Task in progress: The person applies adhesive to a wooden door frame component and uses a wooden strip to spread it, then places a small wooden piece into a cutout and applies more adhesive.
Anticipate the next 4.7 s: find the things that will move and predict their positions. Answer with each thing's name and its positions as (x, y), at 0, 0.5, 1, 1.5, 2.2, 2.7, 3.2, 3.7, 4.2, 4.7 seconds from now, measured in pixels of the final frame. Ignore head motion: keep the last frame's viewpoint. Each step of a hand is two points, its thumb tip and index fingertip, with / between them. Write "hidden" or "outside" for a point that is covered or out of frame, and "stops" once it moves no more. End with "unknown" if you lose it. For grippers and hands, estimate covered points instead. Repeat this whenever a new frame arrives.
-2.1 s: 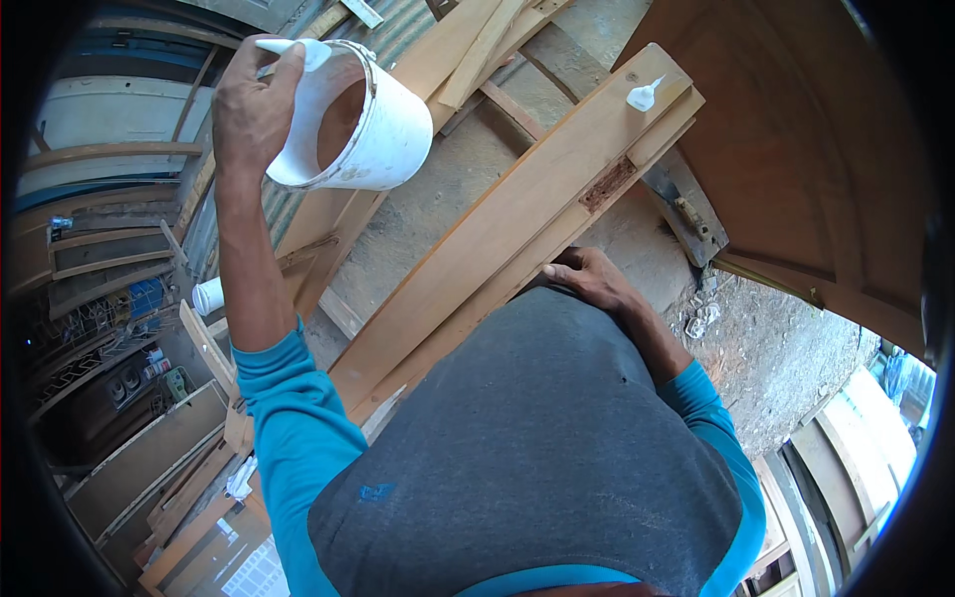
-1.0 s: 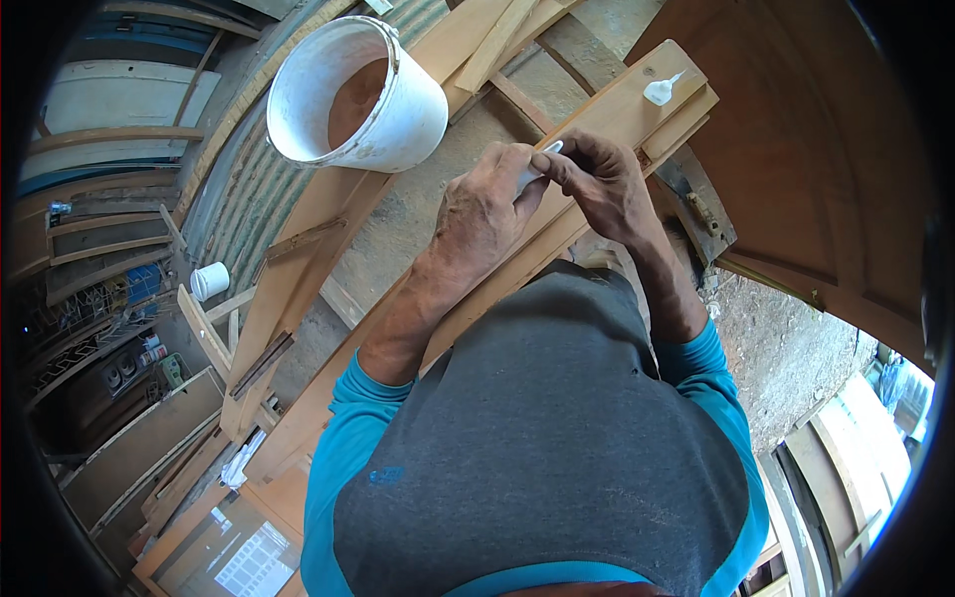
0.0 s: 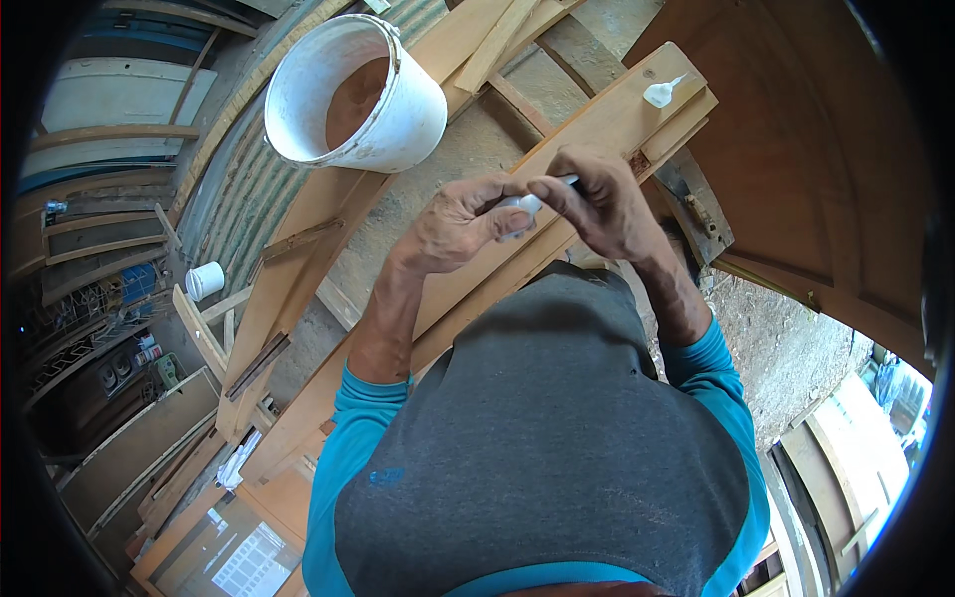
white glue bottle: (516, 210) (491, 200) (513, 199) (481, 198) (528, 148) (531, 173) (512, 198) (524, 186) (530, 185) (535, 183)
white glue bottle: (660, 94) (660, 94) (660, 94) (660, 94) (590, 132) (564, 154) (549, 209) (556, 184) stops
small white bottle cap: (566, 181) (584, 123) hidden hidden hidden hidden hidden hidden hidden hidden
thin glue nozzle tip: (680, 79) (680, 79) (680, 79) (680, 79) (630, 96) (609, 119) (662, 107) (559, 138) (550, 151) (555, 143)
left hand: (523, 221)/(527, 206) (495, 201)/(502, 188) (521, 200)/(524, 190) (484, 189)/(489, 184) (569, 153)/(555, 121) (566, 173)/(560, 151) (551, 222)/(552, 202) (565, 199)/(558, 175) (567, 194)/(562, 168) (574, 200)/(564, 177)
right hand: (539, 179)/(556, 183) (576, 124)/(582, 122) (585, 60)/(585, 58) (624, 103)/(649, 102) (616, 107)/(616, 103) (585, 133)/(592, 143) (619, 128)/(615, 121) (550, 158)/(546, 142) (551, 155)/(543, 151) (556, 147)/(544, 148)

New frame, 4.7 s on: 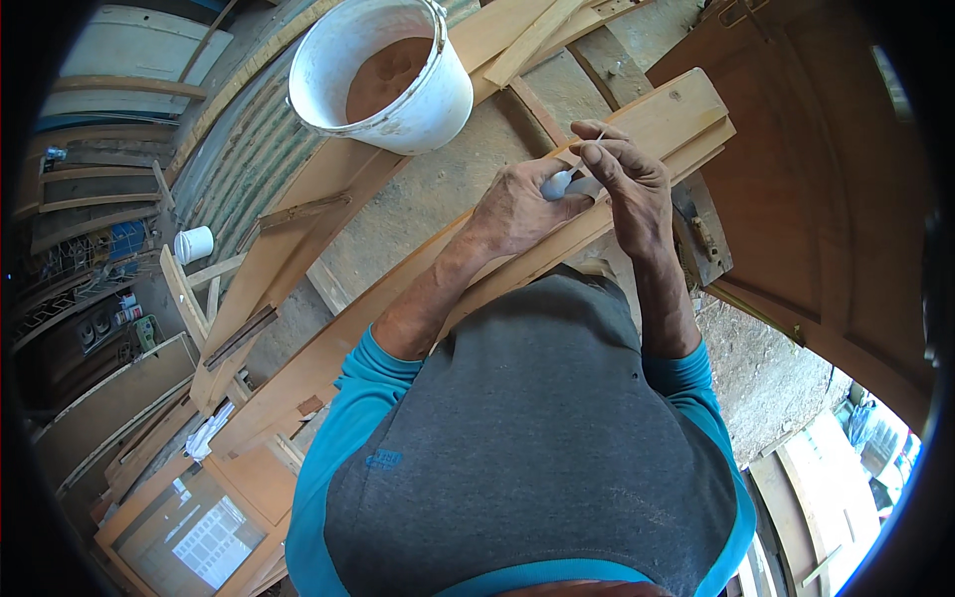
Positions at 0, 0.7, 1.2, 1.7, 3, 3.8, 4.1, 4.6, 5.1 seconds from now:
white glue bottle: (555, 185) (558, 187) (556, 185) (558, 185) (554, 192) (489, 155) (492, 152) (503, 144) (638, 151)
white glue bottle: (583, 187) (587, 189) (582, 186) (601, 175) (584, 193) (546, 108) (497, 52) (487, 50) (487, 50)
thin glue nozzle tip: (591, 148) (594, 147) (594, 147) (595, 151) (591, 171) (482, 112) (471, 126) (466, 122) (660, 113)
left hand: (592, 206)/(584, 183) (587, 204)/(575, 191) (585, 203)/(574, 187) (592, 201)/(582, 175) (591, 209)/(577, 180) (520, 151)/(518, 139) (514, 145)/(518, 129) (514, 138)/(507, 104) (588, 253)/(556, 141)
right hand: (586, 152)/(572, 151) (594, 146)/(579, 143) (579, 157)/(573, 160) (564, 173)/(569, 165) (585, 180)/(588, 169) (555, 93)/(559, 100) (506, 38)/(515, 47) (535, 166)/(525, 145) (632, 169)/(635, 151)

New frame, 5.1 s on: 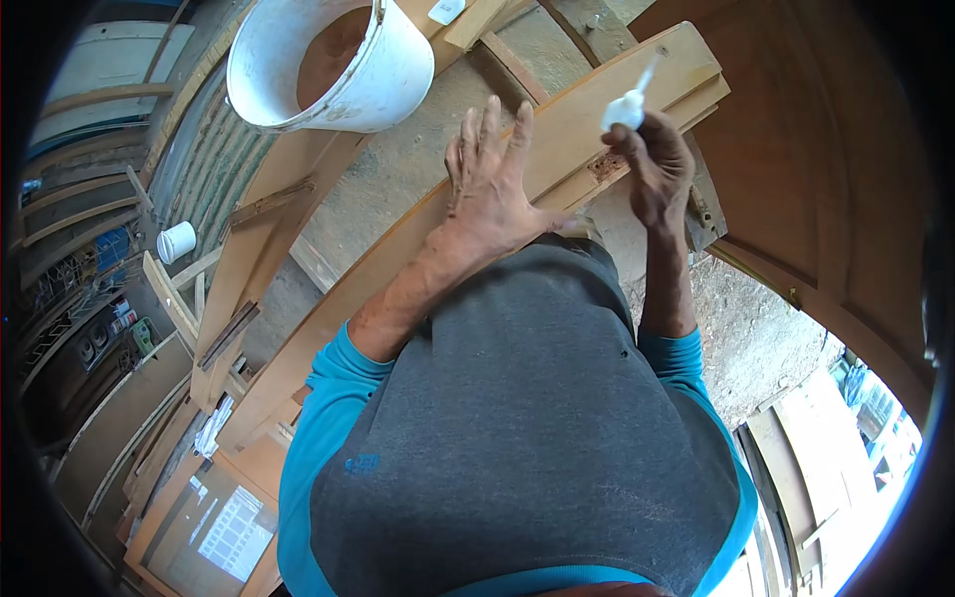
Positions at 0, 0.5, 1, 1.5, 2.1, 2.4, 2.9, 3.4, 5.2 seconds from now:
white glue bottle: (622, 113) (730, 152) (695, 163) stops
thin glue nozzle tip: (648, 73) (774, 142) (718, 164) (728, 166) stops
left hand: (570, 223)/(529, 104) (537, 225)/(535, 139) (531, 228)/(534, 140) (531, 224)/(534, 138) (539, 218)/(537, 135) (537, 218)/(535, 136) (533, 221)/(533, 136) stops
right hand: (616, 132)/(619, 112) (717, 153)/(730, 142) (685, 165)/(690, 155) (711, 187)/(727, 180) (575, 178)/(572, 178) (567, 185)/(562, 180) (560, 187)/(558, 177) (564, 186)/(561, 178) (645, 128)/(631, 122)

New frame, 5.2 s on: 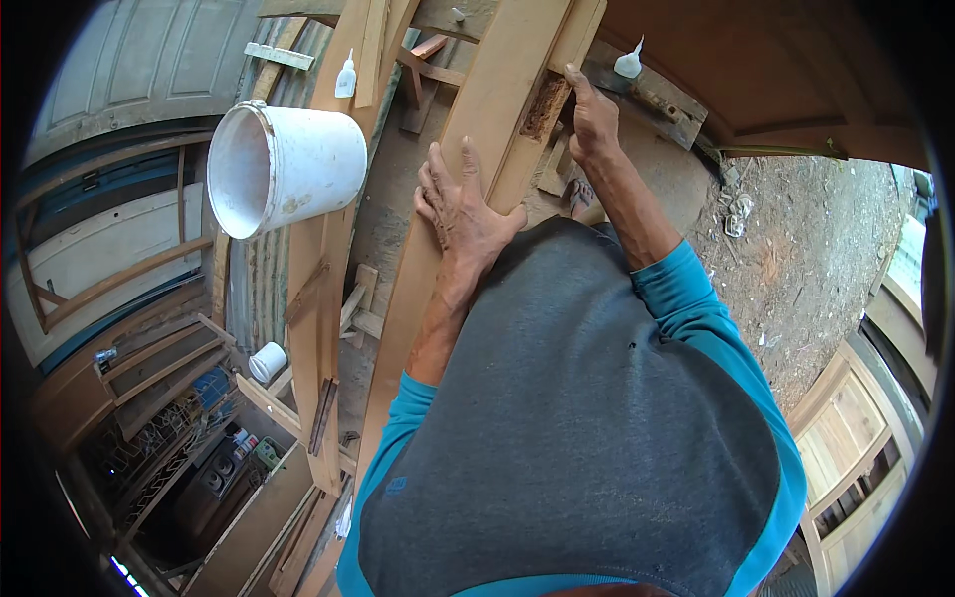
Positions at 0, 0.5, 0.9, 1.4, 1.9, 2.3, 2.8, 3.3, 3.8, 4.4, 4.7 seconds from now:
left hand: (516, 211)/(465, 136) (517, 211)/(466, 136) (516, 210)/(465, 138) (516, 206)/(468, 137) (514, 209)/(466, 138) (518, 204)/(459, 134) (536, 201)/(468, 143) (545, 193)/(490, 128) (542, 197)/(486, 131) (526, 201)/(472, 133) (518, 203)/(469, 132)
right hand: (567, 68)/(557, 72) (567, 68)/(558, 73) (549, 105)/(543, 118) (518, 180)/(519, 184) (517, 178)/(514, 184) (519, 174)/(517, 180) (512, 218)/(529, 198) (286, 155)/(285, 144) (219, 192)/(221, 181) (511, 108)/(515, 102) (530, 105)/(532, 99)

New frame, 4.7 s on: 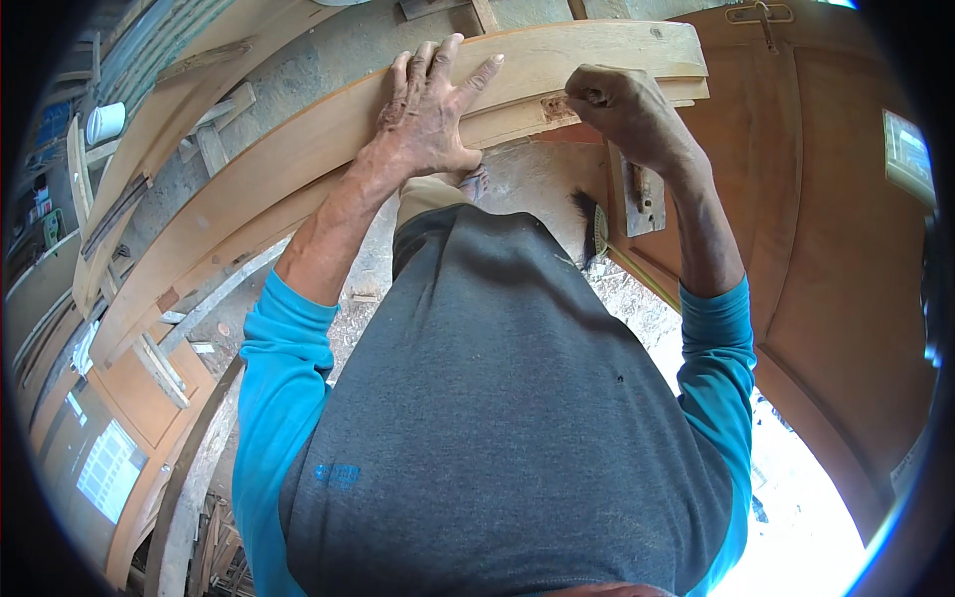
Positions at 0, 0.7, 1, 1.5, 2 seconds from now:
right hand: (579, 97)/(582, 94) (593, 103)/(589, 96) (614, 100)/(609, 92) (601, 100)/(599, 87) (547, 119)/(546, 84)

